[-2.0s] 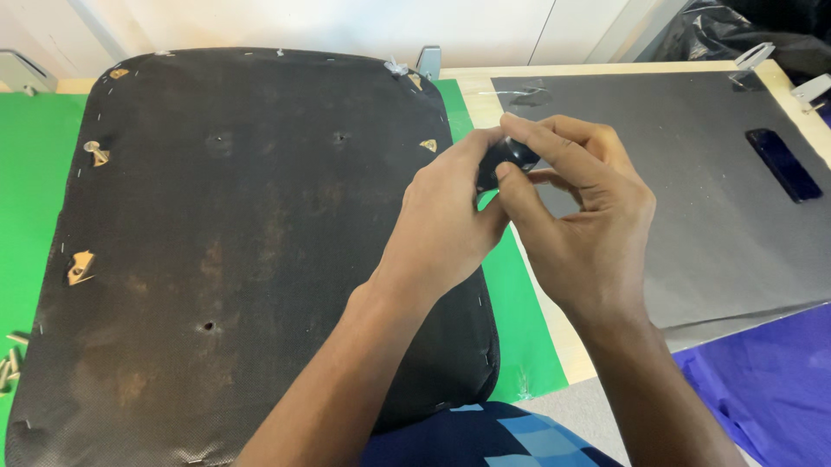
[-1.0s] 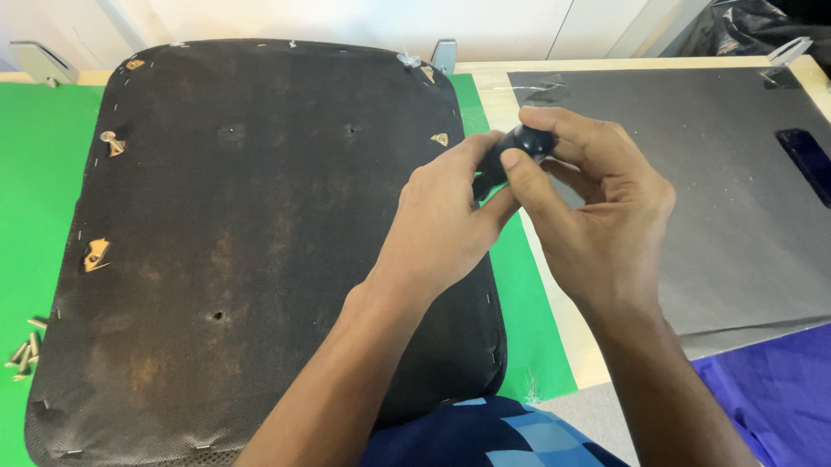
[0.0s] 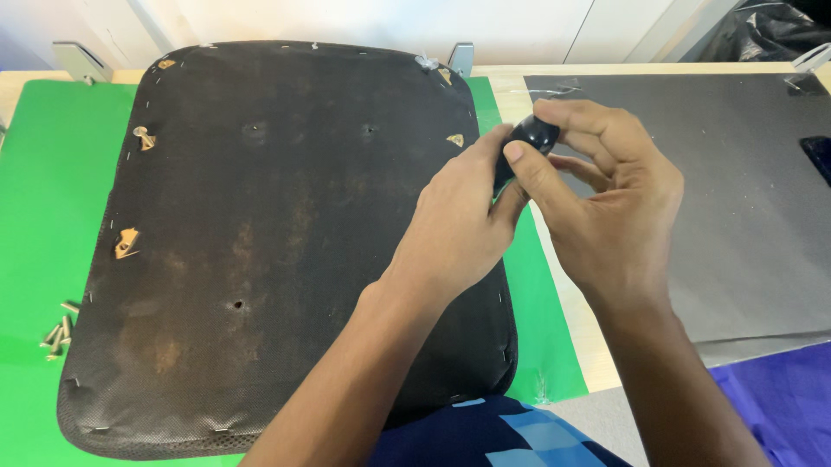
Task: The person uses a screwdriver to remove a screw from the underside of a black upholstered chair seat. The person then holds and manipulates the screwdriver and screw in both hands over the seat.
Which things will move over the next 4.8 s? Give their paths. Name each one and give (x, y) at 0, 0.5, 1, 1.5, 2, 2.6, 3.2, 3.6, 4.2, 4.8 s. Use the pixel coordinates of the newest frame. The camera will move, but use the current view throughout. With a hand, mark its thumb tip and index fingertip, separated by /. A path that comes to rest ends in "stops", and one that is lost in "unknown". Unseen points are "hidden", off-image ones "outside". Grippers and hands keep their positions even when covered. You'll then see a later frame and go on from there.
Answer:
right hand: (521, 153)/(541, 115) (519, 150)/(535, 108) (515, 157)/(533, 114) (530, 154)/(556, 112) (515, 147)/(539, 117) (534, 147)/(544, 110) (533, 154)/(543, 114) (522, 153)/(534, 111) (511, 147)/(519, 103) (520, 152)/(534, 121)

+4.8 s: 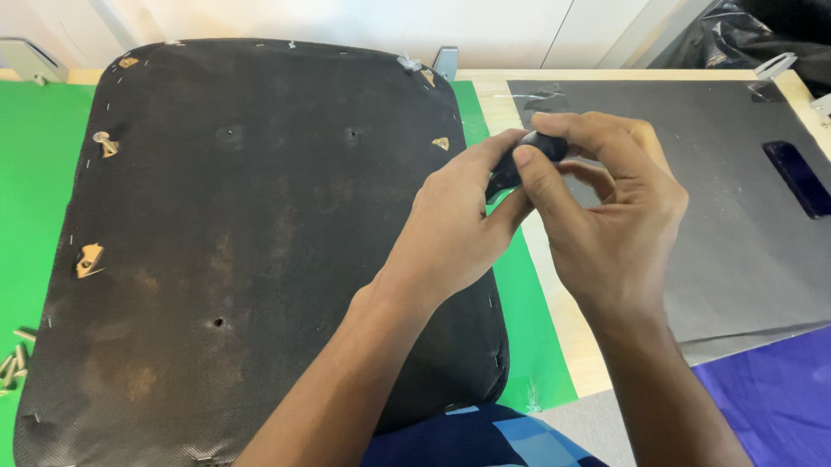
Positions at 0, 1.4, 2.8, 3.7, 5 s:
black-handled screwdriver: (514, 162) (524, 158) (528, 151) (545, 142) (522, 154)
right hand: (529, 164)/(543, 133) (540, 138)/(545, 103) (536, 145)/(551, 116) (544, 149)/(561, 119) (541, 158)/(537, 117)

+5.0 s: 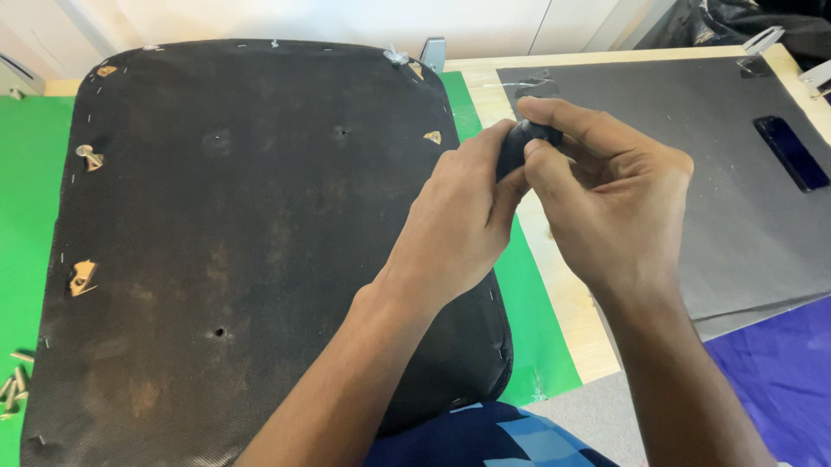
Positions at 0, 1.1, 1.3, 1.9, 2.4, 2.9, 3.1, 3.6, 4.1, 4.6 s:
black-handled screwdriver: (518, 143) (516, 132) (515, 134) (515, 136) (517, 142) (517, 152) (517, 161) (505, 149) (498, 154) (509, 152)
left hand: (532, 167)/(524, 134) (521, 155)/(510, 118) (526, 155)/(507, 118) (522, 159)/(504, 120) (518, 180)/(505, 128) (523, 186)/(521, 115) (532, 189)/(520, 128) (511, 180)/(494, 125) (515, 181)/(487, 136) (526, 179)/(505, 132)
right hand: (537, 147)/(531, 104) (529, 140)/(524, 82) (535, 142)/(526, 86) (535, 142)/(521, 83) (521, 148)/(549, 104) (529, 150)/(538, 105) (519, 144)/(538, 125) (526, 137)/(531, 99) (504, 145)/(518, 105) (517, 147)/(537, 106)

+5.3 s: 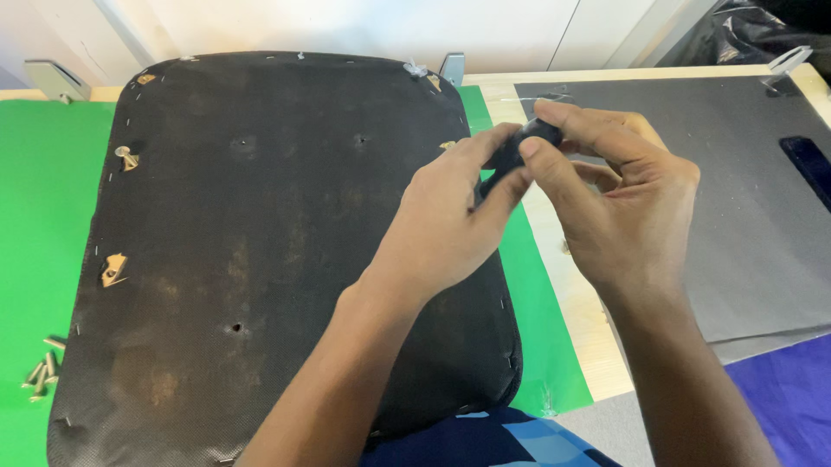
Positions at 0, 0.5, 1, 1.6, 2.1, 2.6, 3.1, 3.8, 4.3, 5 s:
black-handled screwdriver: (514, 152) (532, 148) (523, 164) (514, 159) (516, 160) (520, 167) (513, 169) (528, 165) (520, 173) (509, 177)
left hand: (521, 177)/(513, 138) (536, 165)/(527, 121) (534, 194)/(526, 142) (515, 193)/(504, 158) (513, 197)/(505, 164) (515, 199)/(506, 167) (520, 196)/(510, 160) (497, 199)/(511, 155) (507, 208)/(508, 167) (508, 205)/(501, 179)
right hand: (536, 150)/(544, 114) (542, 151)/(554, 114) (530, 160)/(539, 118) (529, 153)/(534, 108) (543, 155)/(542, 113) (542, 163)/(552, 120) (543, 155)/(543, 127) (564, 142)/(546, 121) (535, 168)/(537, 122) (520, 177)/(527, 129)

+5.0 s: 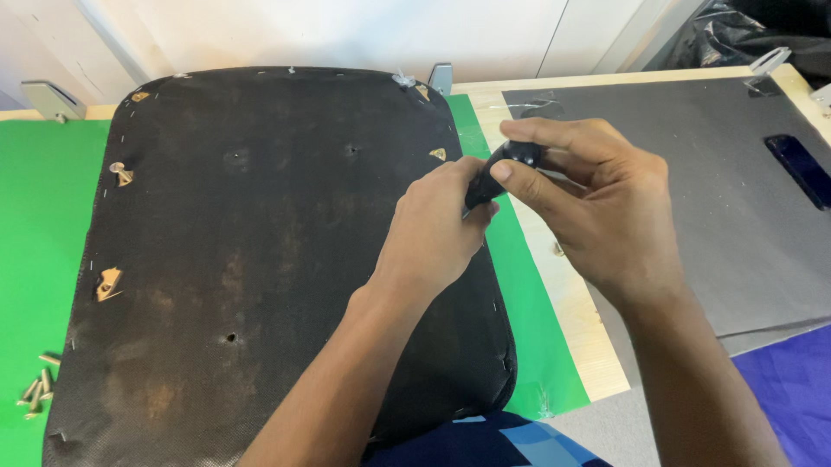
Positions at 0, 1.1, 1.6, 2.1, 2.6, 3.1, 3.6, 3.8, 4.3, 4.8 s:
left hand: (495, 203)/(487, 178) (497, 200)/(490, 179) (504, 200)/(492, 182) (507, 199)/(500, 180) (515, 201)/(508, 173) (516, 202)/(507, 169) (501, 198)/(496, 173) (505, 203)/(496, 183) (514, 206)/(504, 178) (509, 203)/(499, 188)
right hand: (502, 174)/(507, 127) (522, 157)/(516, 126) (509, 161)/(517, 121) (515, 171)/(506, 128) (517, 179)/(512, 135) (508, 174)/(528, 139) (506, 181)/(514, 131) (505, 179)/(515, 133) (513, 183)/(525, 146) (521, 182)/(520, 136)

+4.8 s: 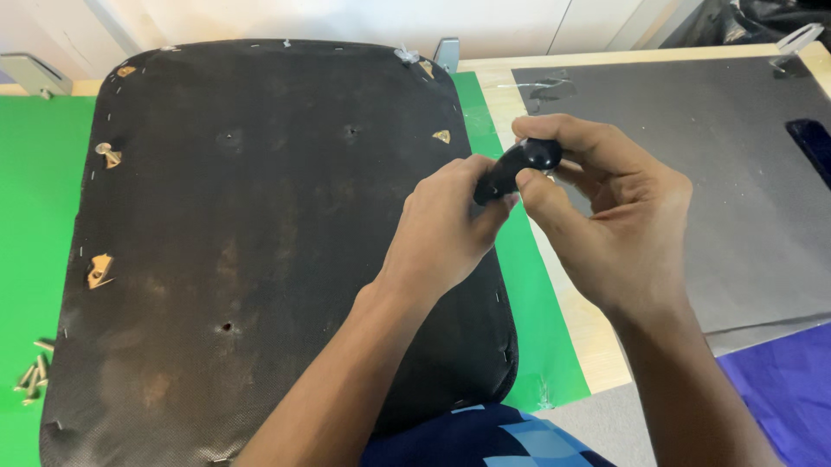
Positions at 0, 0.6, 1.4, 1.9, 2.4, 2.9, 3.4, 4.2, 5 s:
left hand: (513, 198)/(502, 181) (513, 209)/(504, 184) (519, 199)/(508, 171) (509, 197)/(496, 169) (512, 194)/(504, 159) (515, 199)/(503, 166) (511, 199)/(499, 174) (511, 201)/(499, 172) (520, 202)/(513, 173)
right hand: (527, 177)/(528, 129) (523, 187)/(525, 142) (519, 180)/(527, 132) (510, 172)/(527, 122) (517, 184)/(560, 140) (520, 173)/(549, 131) (510, 172)/(529, 138) (515, 187)/(529, 143) (525, 191)/(537, 150)

